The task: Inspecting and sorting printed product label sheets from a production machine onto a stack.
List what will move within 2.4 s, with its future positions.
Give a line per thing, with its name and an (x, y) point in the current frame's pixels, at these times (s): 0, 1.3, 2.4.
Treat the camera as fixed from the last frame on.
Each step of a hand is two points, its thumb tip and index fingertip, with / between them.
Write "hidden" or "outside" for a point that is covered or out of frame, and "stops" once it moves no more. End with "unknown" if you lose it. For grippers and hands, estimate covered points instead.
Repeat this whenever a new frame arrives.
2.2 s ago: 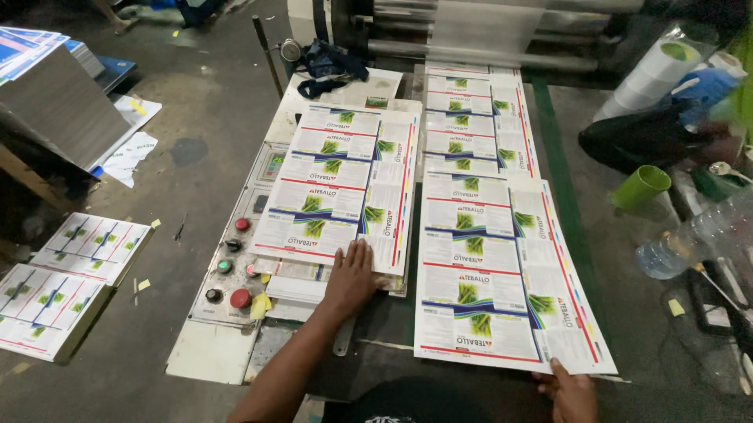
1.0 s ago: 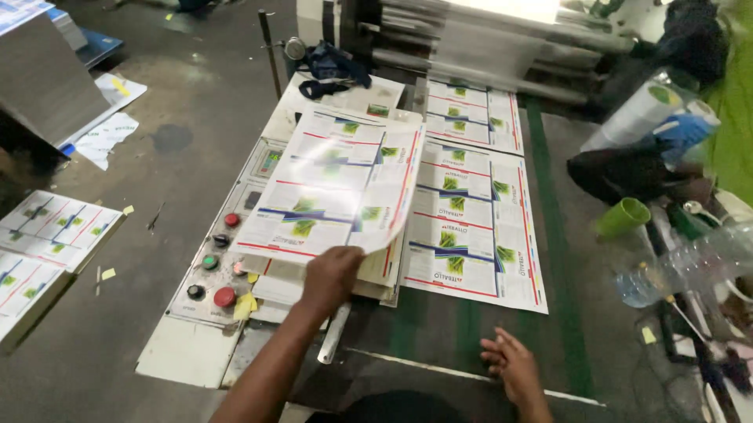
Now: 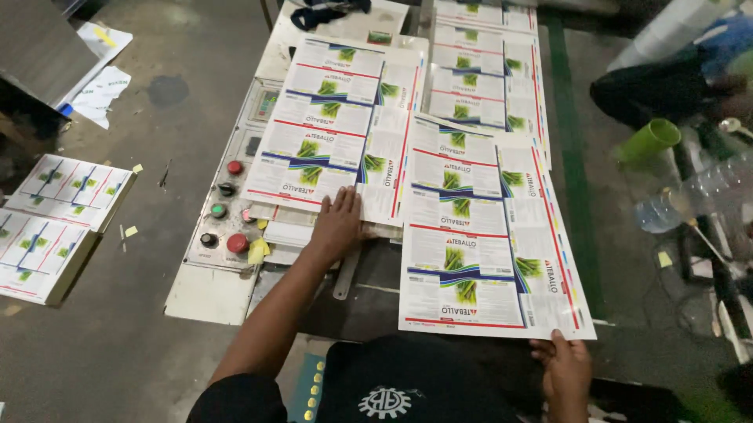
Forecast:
printed label sheet: (488, 229) (540, 249) (540, 249)
printed label sheet: (339, 132) (422, 231) (560, 309)
left hand: (371, 229)/(357, 192) (444, 318)/(441, 313) (412, 249)/(414, 234)
right hand: (555, 330)/(553, 323) (480, 369)/(474, 360) (603, 420)/(598, 414)

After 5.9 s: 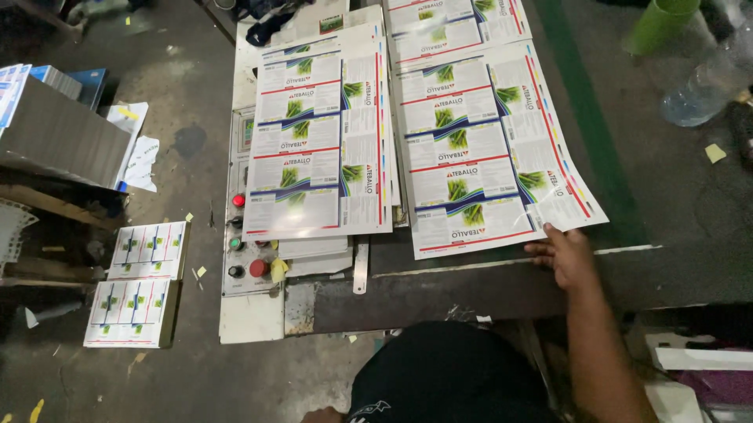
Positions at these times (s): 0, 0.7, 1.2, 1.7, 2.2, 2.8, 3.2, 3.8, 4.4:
printed label sheet: (492, 150) (376, 76) stops
printed label sheet: (318, 147) (318, 147) (318, 147) (318, 147) (311, 150) (343, 155) (472, 110) (466, 39) outside
printed label sheet: hidden hidden hidden hidden hidden (259, 157) (259, 157) (327, 128) (361, 70)
right hand: (547, 229)/(546, 225) (541, 249)/(552, 238) (531, 254)/(540, 241) (506, 261)/(506, 245) (464, 255)/(461, 239) (430, 222)/(422, 215) (546, 199)/(549, 188) (519, 107)/(516, 102) (448, 194)/(438, 183)

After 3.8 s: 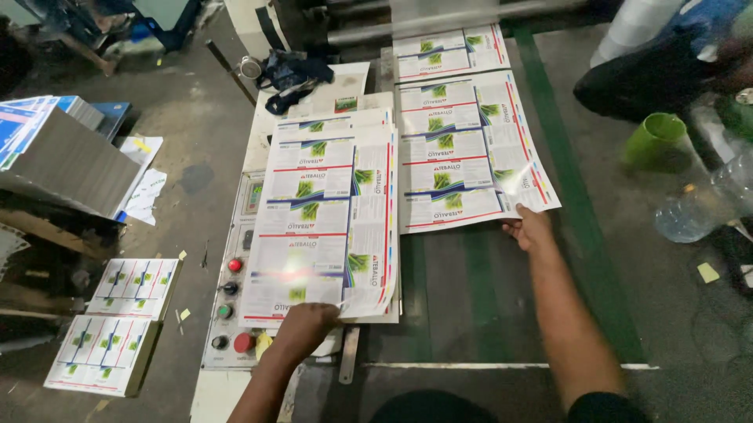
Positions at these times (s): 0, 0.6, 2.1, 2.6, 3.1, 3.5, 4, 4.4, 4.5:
printed label sheet: (471, 150) (430, 123) (430, 123) (430, 123) hidden hidden hidden hidden hidden
printed label sheet: (324, 223) (357, 215) (391, 175) stops
printed label sheet: hidden (270, 237) (303, 227) (385, 243) (483, 266) (500, 272) (480, 235) (470, 204) (470, 204)
printed label sheet: hidden hidden (257, 265) (257, 265) (257, 265) (288, 253) (288, 247) (308, 292) (321, 302)
left hand: (329, 320)/(328, 321) (399, 305)/(403, 288) (300, 284)/(301, 280) (426, 348)/(426, 328) (346, 325)/(340, 304) (322, 300)/(324, 298) (294, 283)/(292, 279) (384, 339)/(387, 325) (403, 346)/(406, 331)
right hand: (518, 204)/(516, 199) (439, 295)/(431, 279) (517, 280)/(517, 270) (450, 322)/(443, 318) (570, 344)/(571, 335) (583, 367)/(585, 355) (549, 309)/(547, 305) (471, 338)/(468, 322) (455, 343)/(450, 328)

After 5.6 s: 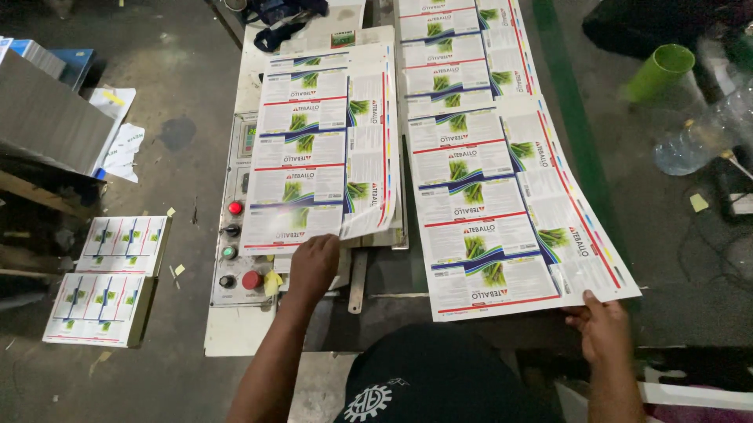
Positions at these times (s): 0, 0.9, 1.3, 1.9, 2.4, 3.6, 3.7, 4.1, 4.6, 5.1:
printed label sheet: (512, 211) (438, 6) (438, 6) (438, 6) (438, 6) (438, 6) (438, 6) (438, 6) (438, 6) hidden
printed label sheet: (320, 159) (328, 165) (409, 212) (439, 205) (498, 180) (494, 171) (488, 163) (466, 132) outside outside
printed label sheet: hidden hidden (364, 122) (364, 122) (364, 122) (251, 174) (261, 174) (329, 183) (317, 209) (320, 208)
left hand: (335, 251)/(337, 241) (336, 242)/(334, 239) (452, 298)/(452, 286) (692, 75)/(734, 2) (692, 162)/(724, 116) (186, 241)/(190, 236) (200, 239)/(194, 222) (356, 268)/(363, 238) (453, 263)/(448, 219) (396, 296)/(374, 242)
right hand: (586, 293)/(585, 286) (547, 262)/(545, 256) (459, 272)/(451, 269) (485, 279)/(481, 282) (512, 262)/(506, 266) (560, 239)/(564, 229) (550, 229)/(552, 220) (526, 186)/(528, 178) (466, 202)/(460, 167) (411, 256)/(433, 222)

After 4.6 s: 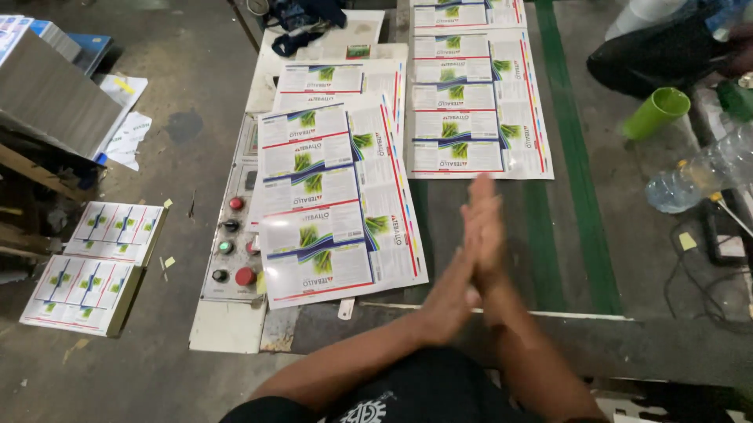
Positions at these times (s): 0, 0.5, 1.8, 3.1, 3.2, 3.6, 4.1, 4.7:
printed label sheet: (339, 202) (341, 202) (500, 168) (478, 22) stops
printed label sheet: (335, 80) (335, 80) (335, 80) (377, 135) (406, 146) (492, 173) (493, 157) (277, 76)
printed label sheet: hidden hidden hidden hidden hidden hidden (569, 211) (507, 138)
left hand: (466, 264)/(463, 223) (403, 297)/(385, 242) (356, 235)/(352, 219) (416, 219)/(418, 203) (440, 239)/(440, 223) (401, 244)/(399, 221) (511, 248)/(501, 208) (237, 147)/(241, 142)
right hand: (482, 207)/(477, 176) (418, 261)/(442, 230) (540, 245)/(546, 240) (447, 225)/(435, 222) (455, 222)/(450, 217) (534, 248)/(549, 238) (531, 239)/(538, 224) (533, 223)/(536, 215)

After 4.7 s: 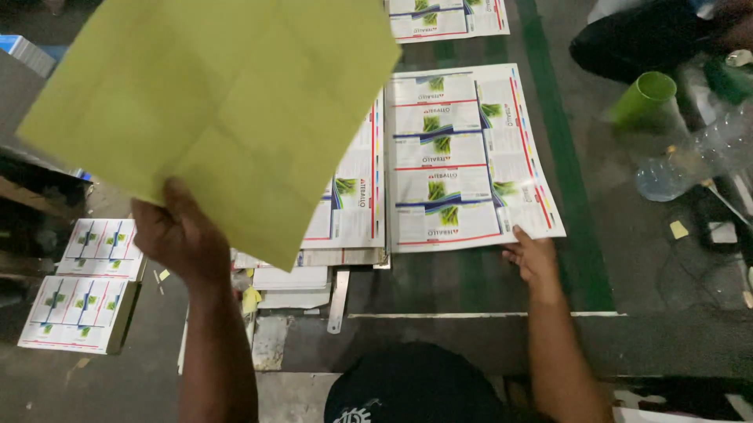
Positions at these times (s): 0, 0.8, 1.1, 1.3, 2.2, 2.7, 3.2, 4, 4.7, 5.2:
printed label sheet: (218, 106) (355, 168) (402, 199) (445, 211) (377, 156) stops
printed label sheet: (471, 159) (411, 49) (411, 49) (411, 49) (411, 49) (411, 49) (411, 49) hidden hidden hidden
printed label sheet: (347, 194) (347, 194) (347, 194) (347, 194) (268, 168) (259, 176) (237, 200) (463, 222) (442, 165) (352, 140)
printed label sheet: hidden hidden hidden hidden hidden hidden (349, 237) (349, 237) (291, 182) (292, 177)
left hand: (176, 186)/(183, 179) (414, 254)/(416, 224) (455, 292)/(458, 263) (386, 255)/(385, 237) (314, 230)/(316, 231) (294, 212)/(287, 212) (310, 220)/(313, 218) (343, 276)/(334, 246) (314, 250)/(311, 250) (335, 250)/(333, 241)
right hand: (515, 228)/(519, 219) (453, 244)/(445, 228) (488, 268)/(487, 256) (525, 283)/(526, 273) (509, 232)/(511, 225) (485, 274)/(483, 263) (424, 275)/(420, 260) (549, 297)/(551, 287) (520, 218)/(519, 210) (445, 269)/(442, 255)

